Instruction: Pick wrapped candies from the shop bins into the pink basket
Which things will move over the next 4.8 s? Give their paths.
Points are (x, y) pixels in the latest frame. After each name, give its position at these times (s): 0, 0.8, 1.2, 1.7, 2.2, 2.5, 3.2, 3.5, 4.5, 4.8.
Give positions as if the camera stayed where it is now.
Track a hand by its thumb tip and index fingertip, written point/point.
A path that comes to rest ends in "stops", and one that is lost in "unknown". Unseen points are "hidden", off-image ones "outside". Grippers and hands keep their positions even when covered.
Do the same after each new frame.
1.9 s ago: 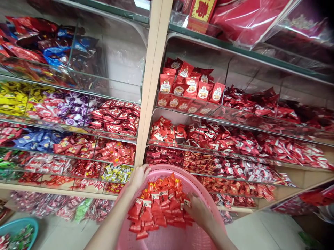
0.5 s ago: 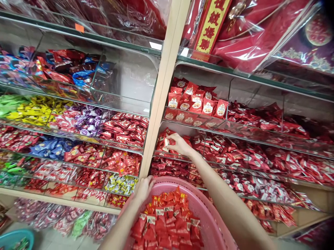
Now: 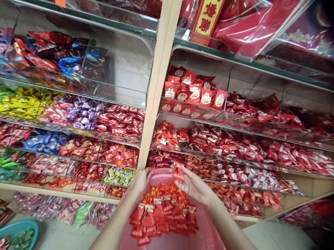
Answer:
pink plastic basket: (170, 219) (172, 224) (173, 222) (173, 219) (173, 219) (172, 221) (173, 223) stops
red candy packet with white label: (178, 172) (190, 209) (188, 207) (188, 208) (188, 209) (188, 209) (188, 209) (189, 209) hidden hidden
red candy packet with white label: hidden hidden hidden hidden hidden hidden hidden (182, 135) (188, 201) (187, 203)
right hand: (182, 166)/(173, 165) (189, 206)/(187, 198) (188, 201)/(189, 195) (182, 139)/(180, 137) (175, 141)/(180, 143) (176, 141)/(179, 145) (174, 144)/(177, 144) (178, 140)/(180, 141) (189, 191)/(191, 194) unknown

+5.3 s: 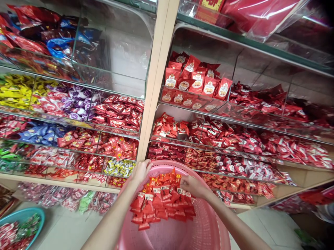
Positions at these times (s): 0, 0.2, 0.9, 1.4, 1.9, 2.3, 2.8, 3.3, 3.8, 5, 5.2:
pink plastic basket: (172, 212) (172, 212) (172, 212) (171, 209) (171, 202) (169, 201) (168, 202) (167, 201) (166, 203) (173, 209) (173, 208)
red candy packet with white label: hidden hidden hidden hidden hidden hidden hidden (169, 124) (169, 137) (140, 194) (142, 196)
right hand: (183, 185)/(184, 188) (182, 182)/(182, 186) (180, 203)/(178, 200) (180, 194)/(177, 189) (169, 128)/(167, 128) (165, 129)/(163, 129) (165, 128)/(166, 130) (173, 118)/(173, 120) (169, 150)/(166, 146) (133, 209)/(134, 212) (131, 221)/(132, 211)

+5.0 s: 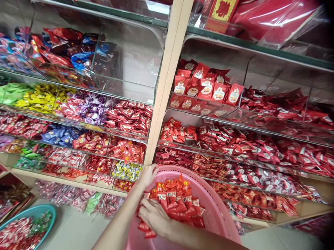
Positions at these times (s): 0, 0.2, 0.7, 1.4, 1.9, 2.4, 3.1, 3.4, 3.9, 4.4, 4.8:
red candy packet with white label: (147, 199) (149, 201) (153, 208) stops
red candy packet with white label: hidden hidden hidden hidden (181, 144) (163, 184) (160, 186) (161, 185) (162, 184) (159, 184) (161, 190)
right hand: (140, 214)/(141, 217) (137, 226)/(139, 216) (171, 136)/(170, 138) (165, 140)/(169, 141) (184, 146)/(187, 147) (167, 187)/(172, 188) (166, 187)/(169, 188) (167, 186)/(171, 188) (169, 185)/(172, 187) (159, 183)/(163, 185) (162, 188)/(166, 192)

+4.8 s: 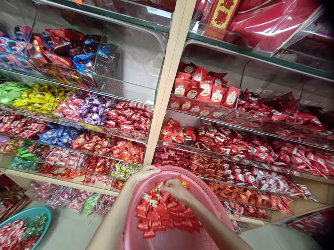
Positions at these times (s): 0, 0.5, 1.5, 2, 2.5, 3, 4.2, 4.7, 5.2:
pink plastic basket: (178, 218) (178, 217) (177, 214) (177, 211) (176, 211) (177, 213) (178, 220) (177, 221) (175, 223)
red candy packet with white label: hidden hidden hidden hidden (176, 136) (180, 130) hidden hidden hidden
right hand: (162, 188)/(166, 191) (158, 196)/(158, 185) (175, 137)/(177, 137) (171, 143)/(174, 143) (177, 135)/(177, 129) (182, 130)/(184, 123) (172, 204)/(166, 202) (167, 206)/(163, 207) (188, 181)/(186, 177)

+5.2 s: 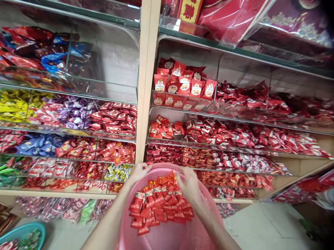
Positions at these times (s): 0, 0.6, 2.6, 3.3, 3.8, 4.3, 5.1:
pink plastic basket: (170, 215) (180, 215) outside (243, 233) (228, 245) (226, 244) (225, 207)
left hand: (152, 166)/(147, 173) (165, 170)/(158, 176) (271, 214)/(259, 216) (234, 186)/(225, 190) (218, 192)/(209, 197) (213, 190)/(205, 195) (199, 171)/(197, 175)
right hand: (179, 175)/(177, 171) (204, 182)/(205, 179) outside (292, 228)/(286, 224) (275, 229)/(267, 220) (269, 223)/(263, 214) (245, 185)/(242, 177)

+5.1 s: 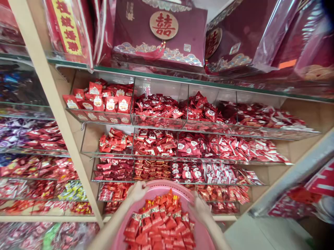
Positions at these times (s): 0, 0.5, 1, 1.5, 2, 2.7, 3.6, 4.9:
pink plastic basket: (163, 230) (165, 231) (159, 223) (160, 228) (162, 223) (165, 225) (169, 241) (167, 233)
red and white square candy packet: hidden hidden hidden hidden hidden (173, 144) outside hidden
left hand: (147, 187)/(144, 192) (146, 185)/(141, 192) (144, 184)/(138, 188) (145, 184)/(140, 190) stops
right hand: (191, 201)/(193, 192) (189, 202)/(190, 190) (186, 202)/(187, 190) (184, 193)/(184, 188) (176, 148)/(173, 142) (174, 143)/(174, 145) outside outside

